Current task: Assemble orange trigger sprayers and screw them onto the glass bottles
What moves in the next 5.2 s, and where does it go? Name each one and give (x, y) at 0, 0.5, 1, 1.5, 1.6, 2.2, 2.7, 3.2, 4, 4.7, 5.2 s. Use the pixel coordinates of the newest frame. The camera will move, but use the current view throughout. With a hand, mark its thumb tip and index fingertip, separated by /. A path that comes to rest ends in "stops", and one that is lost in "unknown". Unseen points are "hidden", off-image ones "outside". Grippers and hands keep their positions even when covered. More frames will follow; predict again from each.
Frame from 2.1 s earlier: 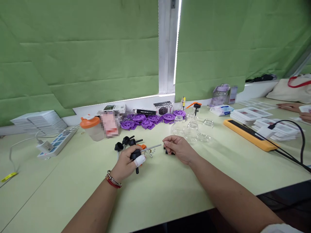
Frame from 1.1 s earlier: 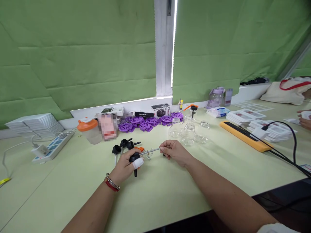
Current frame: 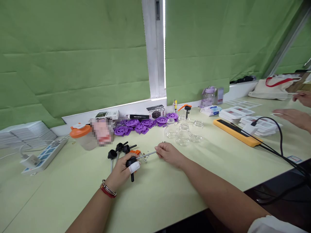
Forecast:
left hand: (140, 163)/(139, 160) (140, 163)/(140, 161) (140, 163)/(140, 160) (140, 163)/(140, 160) (140, 163)/(140, 160) (140, 163)/(140, 161) (140, 162)/(140, 160) (140, 162)/(140, 161) (140, 163)/(140, 161) (137, 158)/(118, 140) (144, 168)/(144, 159)

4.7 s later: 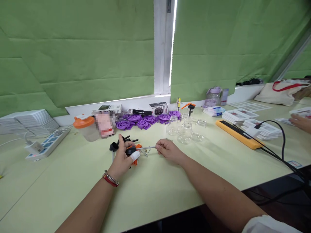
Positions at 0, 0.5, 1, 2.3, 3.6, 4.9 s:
black sprayer head with metal stem: (131, 151) (139, 158) (137, 157) (136, 158) (91, 169) (88, 167)
black sprayer head with metal stem: (114, 148) (114, 148) (114, 148) (114, 148) (114, 148) (129, 145)
left hand: (139, 151)/(121, 132) (145, 161)/(146, 152) (144, 159)/(144, 155) (144, 159)/(143, 155) (101, 154)/(96, 149) (136, 145)/(129, 142)
right hand: (156, 146)/(157, 150) (158, 142)/(161, 151) (158, 144)/(159, 147) (158, 144)/(161, 152) (148, 152)/(147, 155) (157, 146)/(156, 145)

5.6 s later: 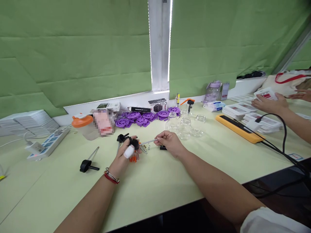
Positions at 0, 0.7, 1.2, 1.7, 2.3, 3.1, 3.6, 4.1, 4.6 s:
black sprayer head with metal stem: (135, 144) (130, 149) (132, 148) (132, 148) (132, 148) (132, 145) stops
left hand: (135, 144)/(136, 137) (129, 141)/(138, 144) (137, 151)/(137, 139) (127, 141)/(138, 142) (140, 155)/(138, 143) (141, 156)/(136, 141) (142, 158)/(137, 141) stops

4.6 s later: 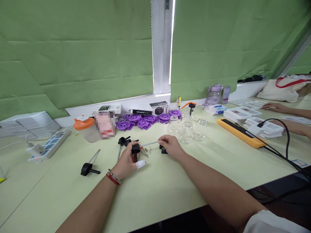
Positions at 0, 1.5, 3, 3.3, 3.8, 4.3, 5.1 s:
right hand: (159, 141)/(159, 142) (158, 138)/(161, 148) (157, 140)/(160, 145) (158, 139)/(159, 145) (158, 140)/(158, 144) (158, 140)/(158, 143) (158, 140)/(158, 146)

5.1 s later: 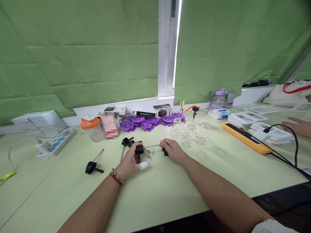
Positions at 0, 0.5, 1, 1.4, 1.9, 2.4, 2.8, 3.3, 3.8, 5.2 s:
black sprayer head with metal stem: (139, 150) (140, 149) (132, 146) (108, 150) (109, 150) (101, 160) stops
black sprayer head with metal stem: (125, 142) (125, 142) (125, 142) (125, 142) (125, 142) (124, 141) (121, 145) (119, 144) (135, 151) (137, 152)
left hand: (149, 164)/(143, 145) (148, 163)/(143, 143) (139, 152)/(133, 138) (117, 153)/(106, 151) (118, 156)/(109, 153) (123, 149)/(129, 146) (123, 149)/(124, 144) (122, 146)/(119, 139) (144, 150)/(134, 146) (144, 154)/(144, 148)
right hand: (161, 142)/(161, 148) (161, 144)/(162, 146) (161, 143)/(159, 141) (161, 145)/(160, 146) (155, 154)/(146, 154) (155, 155)/(153, 161) (155, 155)/(153, 160) (156, 150)/(150, 151) (159, 143)/(158, 145) (160, 145)/(159, 146)

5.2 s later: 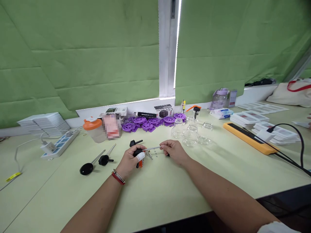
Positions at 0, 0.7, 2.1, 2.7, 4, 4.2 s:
right hand: (161, 145)/(160, 146) (161, 145)/(161, 148) (160, 144)/(164, 151) (162, 146)/(160, 146) stops

